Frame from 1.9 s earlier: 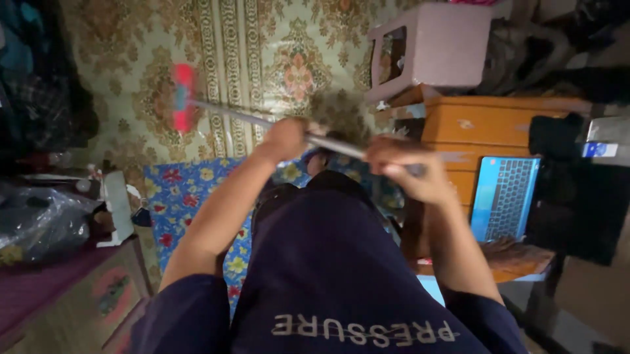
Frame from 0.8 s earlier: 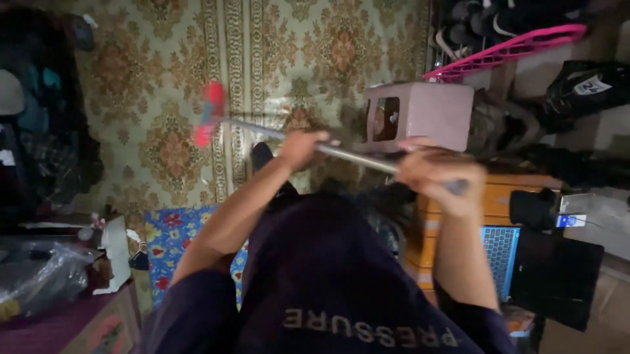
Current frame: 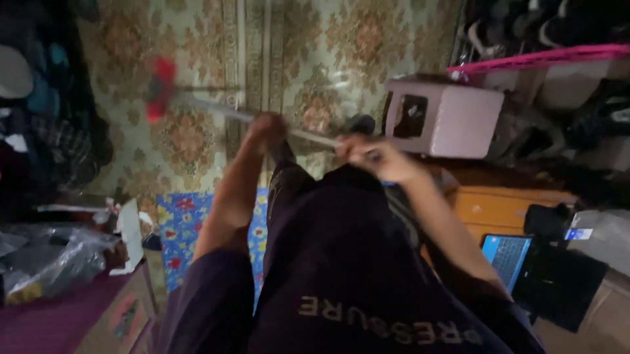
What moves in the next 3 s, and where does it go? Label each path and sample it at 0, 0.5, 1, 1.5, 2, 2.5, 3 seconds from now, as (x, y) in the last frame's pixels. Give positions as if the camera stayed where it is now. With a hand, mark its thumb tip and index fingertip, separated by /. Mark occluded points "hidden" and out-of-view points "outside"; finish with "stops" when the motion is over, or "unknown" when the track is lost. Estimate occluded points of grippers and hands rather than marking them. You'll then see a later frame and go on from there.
red broom with gray handle: (241, 116) (432, 67) (377, 51) outside outside outside outside
left hand: (285, 129)/(281, 127) (432, 109)/(430, 103) (373, 80)/(369, 75) (489, 55)/(486, 50) outside outside outside
right hand: (350, 158)/(352, 160) (612, 161)/(601, 163) (498, 101)/(496, 102) outside outside outside outside

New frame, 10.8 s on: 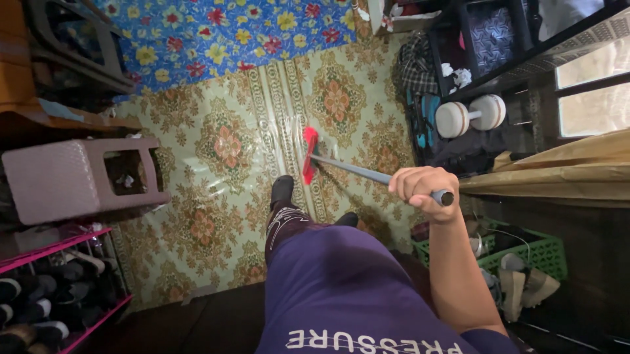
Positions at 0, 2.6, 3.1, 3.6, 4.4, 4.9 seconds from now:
red broom with gray handle: (354, 170) (463, 226) (509, 246) (444, 230) (259, 231) (201, 227)
right hand: (415, 201)/(423, 206) (502, 248)/(491, 255) (527, 254)/(522, 259) (491, 325)/(507, 326) (287, 350)/(307, 346) (276, 258)/(287, 269)

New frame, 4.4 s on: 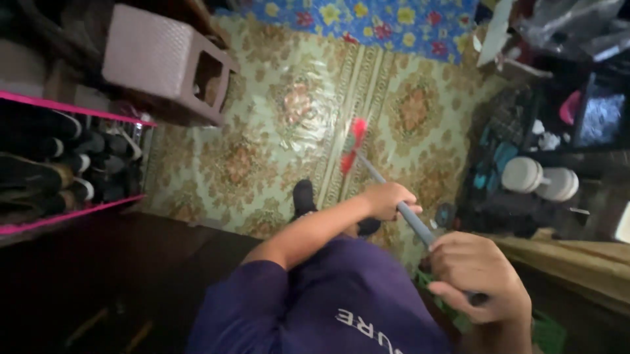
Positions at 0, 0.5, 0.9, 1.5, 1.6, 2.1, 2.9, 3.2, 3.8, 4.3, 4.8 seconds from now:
red broom with gray handle: (377, 177) (301, 153) (445, 161) (404, 142) (433, 142) (497, 125) (477, 5) (425, 7) outside outside outside
left hand: (418, 211)/(400, 211) (344, 181)/(335, 183) (450, 213)/(433, 200) (420, 172)/(408, 171) (446, 180)/(439, 177) (489, 176)/(477, 167) (480, 81)/(461, 84) (435, 79)/(427, 75) (509, 36)/(505, 34) (444, 32)/(443, 30) (560, 10)/(563, 5)
right hand: (428, 281)/(448, 287) (395, 206)/(397, 221) (472, 255)/(493, 261) (509, 202)/(508, 212) (564, 217)/(561, 223) (543, 197)/(561, 200) (513, 15)/(540, 20) outside/(528, 19) outside outside outside

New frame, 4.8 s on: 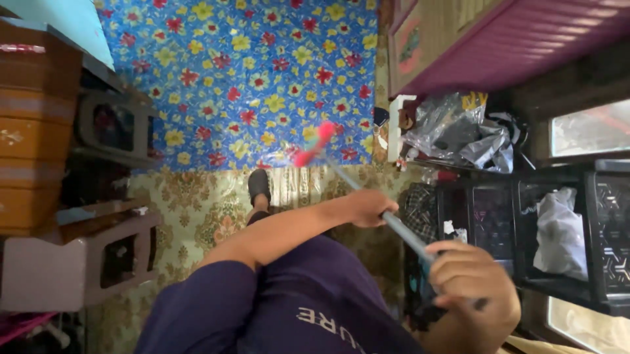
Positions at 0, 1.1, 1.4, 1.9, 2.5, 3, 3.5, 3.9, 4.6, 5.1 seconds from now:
red broom with gray handle: (354, 185) (250, 116) (205, 116) (205, 146) (162, 110) (124, 62) (109, 57) (111, 76) (121, 28) outside
left hand: (381, 221)/(383, 216) (296, 168)/(306, 164) (258, 157)/(262, 154) (262, 187)/(264, 186) (213, 163)/(220, 162) (171, 130)/(178, 132) (158, 123)/(165, 121) (161, 134)/(168, 131) (159, 97)/(168, 99) (154, 53)/(162, 56)
right hand: (437, 304)/(449, 298) (233, 147)/(245, 153) (244, 148)/(244, 161) (228, 231)/(236, 235) (153, 165)/(167, 184) (15, 73)/(28, 98) (55, 79)/(74, 101) (91, 136)/(91, 148) (36, 38)/(49, 57) outside

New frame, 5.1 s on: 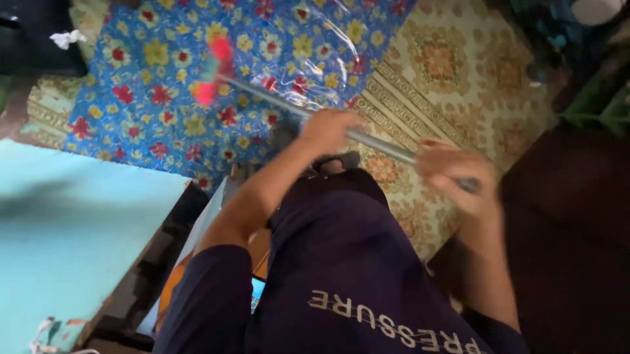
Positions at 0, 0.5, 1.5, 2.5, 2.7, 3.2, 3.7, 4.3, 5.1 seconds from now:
red broom with gray handle: (298, 112) (385, 110) (449, 98) (522, 7) outside outside outside outside outside
left hand: (348, 137)/(354, 130) (397, 149)/(395, 146) (421, 125)/(426, 120) (476, 74)/(483, 74) (434, 19)/(439, 17) (491, 24)/(501, 23) outside (355, 52)/(363, 53) outside
right hand: (430, 185)/(427, 187) (452, 202)/(460, 206) (535, 167)/(541, 170) outside outside/(581, 9) outside outside outside outside

